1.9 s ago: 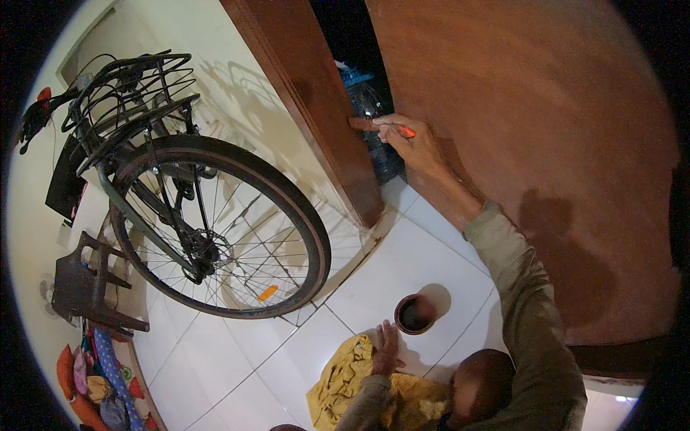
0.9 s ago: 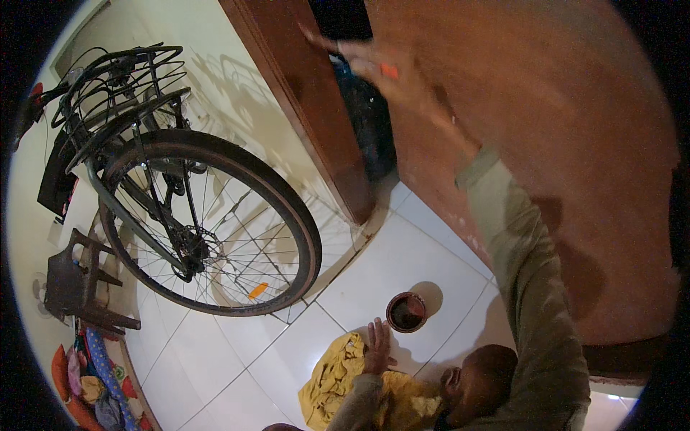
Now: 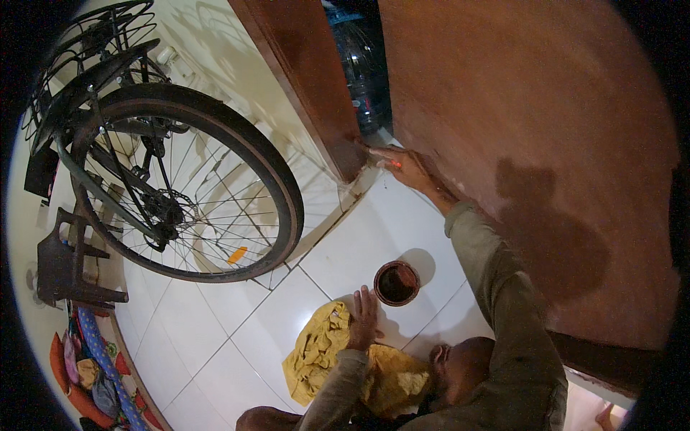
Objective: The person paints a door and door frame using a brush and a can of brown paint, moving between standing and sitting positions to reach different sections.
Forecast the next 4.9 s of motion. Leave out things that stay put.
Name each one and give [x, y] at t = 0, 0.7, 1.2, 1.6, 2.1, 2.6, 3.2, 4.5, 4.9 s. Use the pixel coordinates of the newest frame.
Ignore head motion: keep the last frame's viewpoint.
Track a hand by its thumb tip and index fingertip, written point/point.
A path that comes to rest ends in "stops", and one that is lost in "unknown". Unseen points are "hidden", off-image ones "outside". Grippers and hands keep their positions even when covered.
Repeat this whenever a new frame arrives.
paintbrush with orange handle tip: [378, 155] [386, 158] [370, 106] [349, 47] outside [356, 16] [346, 73] [378, 121] hidden
left hand: [385, 337]/[371, 294] [385, 335]/[372, 293] [382, 335]/[370, 294] [381, 326]/[372, 290] [386, 329]/[372, 289] [389, 325]/[377, 286] [389, 324]/[376, 286] [393, 321]/[384, 282] [384, 323]/[370, 285]
right hand: [383, 164]/[372, 147] [403, 150]/[395, 148] [384, 101]/[372, 99] [364, 43]/[345, 41] outside outside/[344, 11] [340, 57]/[337, 65] [382, 124]/[379, 121] unknown

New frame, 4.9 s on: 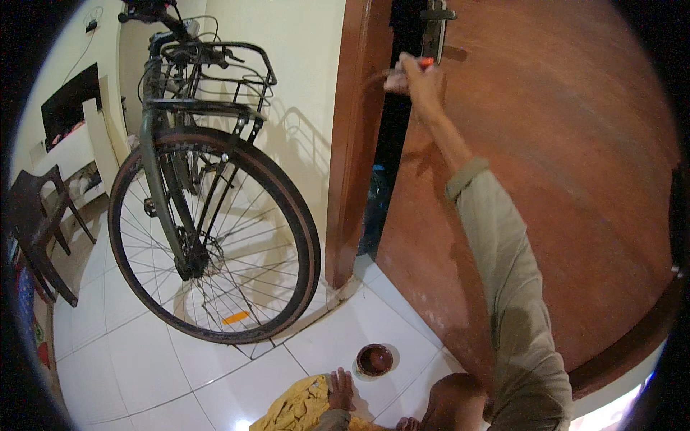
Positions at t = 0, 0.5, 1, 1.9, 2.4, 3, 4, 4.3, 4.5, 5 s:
paintbrush with orange handle tip: [400, 70] [398, 187] [429, 121] [380, 334] [414, 310] [566, 164] hidden hidden hidden hidden
can of brown paint: [374, 360] [374, 360] [374, 360] [370, 362] [412, 351] [665, 230] hidden hidden hidden hidden
right hand: [403, 53]/[398, 64] [409, 174]/[403, 179] [447, 126]/[432, 123] [393, 340]/[383, 336] [438, 319]/[423, 316] [623, 166]/[577, 198] unknown

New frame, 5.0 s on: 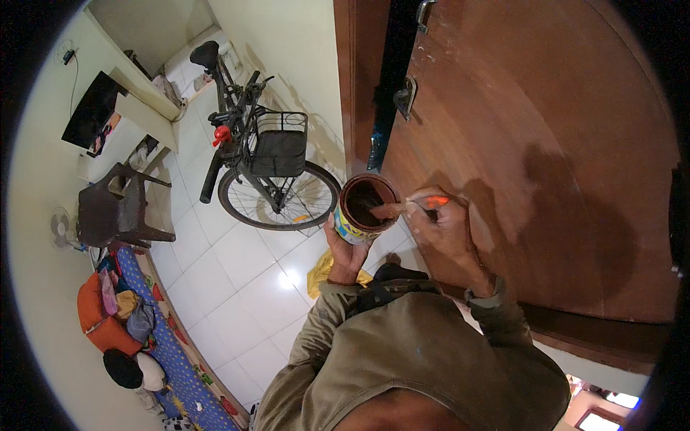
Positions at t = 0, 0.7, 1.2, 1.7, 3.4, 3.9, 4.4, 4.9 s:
paintbrush with orange handle tip: [405, 207] [388, 173] [389, 111] [386, 105] [393, 94] [390, 96] [385, 97] [390, 76]
can of brown paint: [367, 207] [362, 159] [344, 147] [336, 177] [333, 205] [328, 197] [326, 188] [326, 180]
left hand: [331, 214]/[358, 197] [332, 186]/[352, 170] [317, 161]/[332, 147] [310, 195]/[324, 183] [306, 219]/[321, 207] [300, 213]/[315, 199] [299, 207]/[316, 193] [298, 200]/[316, 185]
right hand: [407, 211]/[410, 205] [413, 175]/[406, 174] [399, 121]/[396, 109] [386, 105]/[385, 100] [393, 92]/[390, 90] [389, 95]/[386, 93] [388, 92]/[388, 87] [394, 63]/[392, 64]

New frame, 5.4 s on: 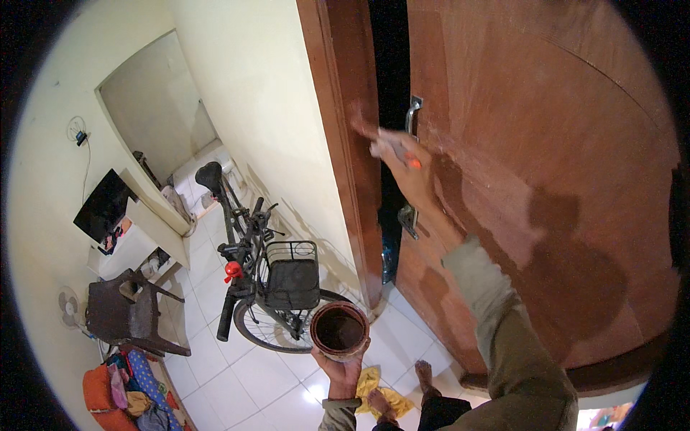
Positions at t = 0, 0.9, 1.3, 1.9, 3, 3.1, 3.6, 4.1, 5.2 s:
paintbrush with orange handle tip: [384, 142] outside [376, 76] [376, 13] outside [356, 72] [353, 49] [316, 30] [339, 65]
can of brown paint: [340, 331] [338, 329] [332, 331] [329, 335] [336, 332] [339, 332] [340, 340] [344, 342] [343, 350]
left hand: [311, 340]/[329, 318] [313, 342]/[328, 317] [305, 345]/[322, 320] [303, 350]/[317, 323] [307, 347]/[323, 321] [310, 346]/[326, 321] [309, 353]/[327, 328] [312, 351]/[329, 329] [310, 356]/[327, 338]
right hand: [385, 137]/[379, 130] outside [367, 66]/[371, 73] [385, 7]/[374, 4] [340, 10]/outside [351, 84]/[338, 61] [345, 67]/[334, 46] [310, 44]/[312, 34] [328, 82]/[340, 79]

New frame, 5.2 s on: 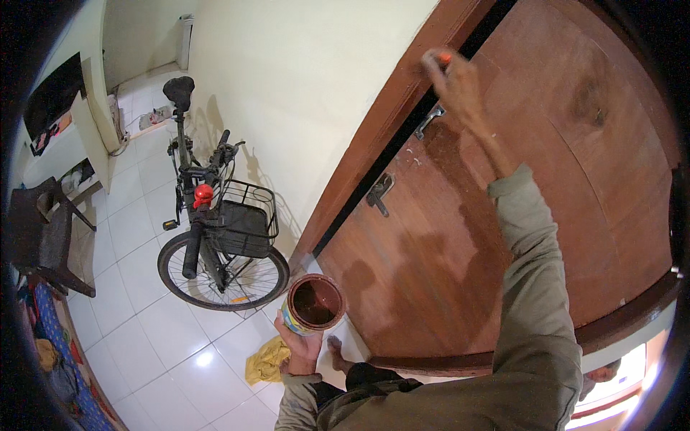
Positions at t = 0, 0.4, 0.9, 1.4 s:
paintbrush with orange handle tip: [436, 60] [396, 92] outside outside
can of brown paint: [314, 305] [317, 302] [325, 296] [321, 294]
left hand: [278, 310]/[296, 291] [281, 306]/[301, 286] [290, 301]/[307, 279] [289, 301]/[305, 279]
right hand: [421, 66]/[425, 69] [396, 93]/[398, 91] outside outside

